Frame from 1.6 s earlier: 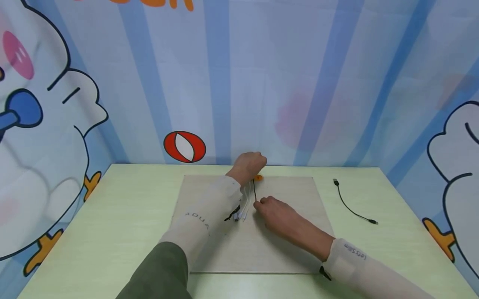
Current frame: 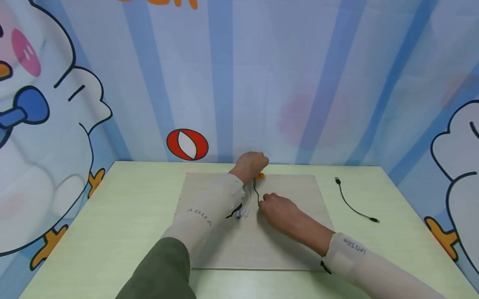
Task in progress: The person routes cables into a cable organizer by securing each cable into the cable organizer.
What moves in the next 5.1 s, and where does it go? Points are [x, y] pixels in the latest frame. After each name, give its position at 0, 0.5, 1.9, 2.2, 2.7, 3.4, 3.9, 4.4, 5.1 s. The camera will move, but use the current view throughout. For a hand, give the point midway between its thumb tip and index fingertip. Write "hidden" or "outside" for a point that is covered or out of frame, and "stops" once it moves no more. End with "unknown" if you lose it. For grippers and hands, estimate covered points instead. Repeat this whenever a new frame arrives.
left hand: [257, 168] [259, 169] [276, 172] [279, 173] [289, 176] [303, 183] [317, 191] [331, 198] [333, 201]
right hand: [265, 205] [267, 205] [284, 210] [290, 212] [301, 213] [317, 213] [325, 212] [334, 211] [350, 209]

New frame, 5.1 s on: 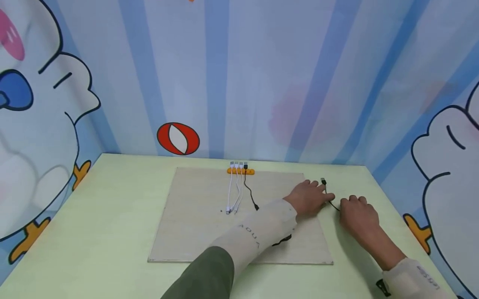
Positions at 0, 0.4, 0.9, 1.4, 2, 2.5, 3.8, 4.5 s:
curved black USB cable: [332, 204] [332, 204] [333, 202] [325, 202] [322, 201] [319, 199] [297, 194] [284, 194]
left hand: [320, 198] [319, 197] [318, 194] [313, 192] [311, 189] [315, 175] [294, 168] [276, 169]
right hand: [336, 206] [335, 207] [333, 205] [327, 207] [324, 208] [320, 206] [302, 207] [291, 208]

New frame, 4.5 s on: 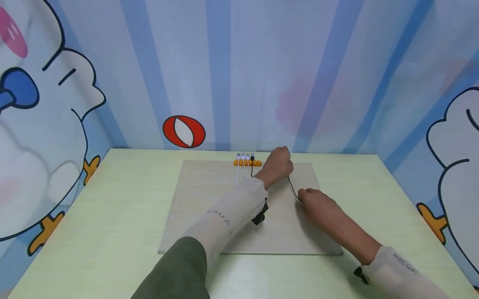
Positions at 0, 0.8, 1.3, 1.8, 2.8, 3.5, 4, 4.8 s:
curved black USB cable: [292, 187] [274, 181] [267, 179] [263, 178] stops
left hand: [283, 161] [268, 157] [263, 155] [259, 156] [257, 155] [256, 157] stops
right hand: [299, 199] [282, 197] [276, 196] [270, 194] [267, 193] [265, 195] stops

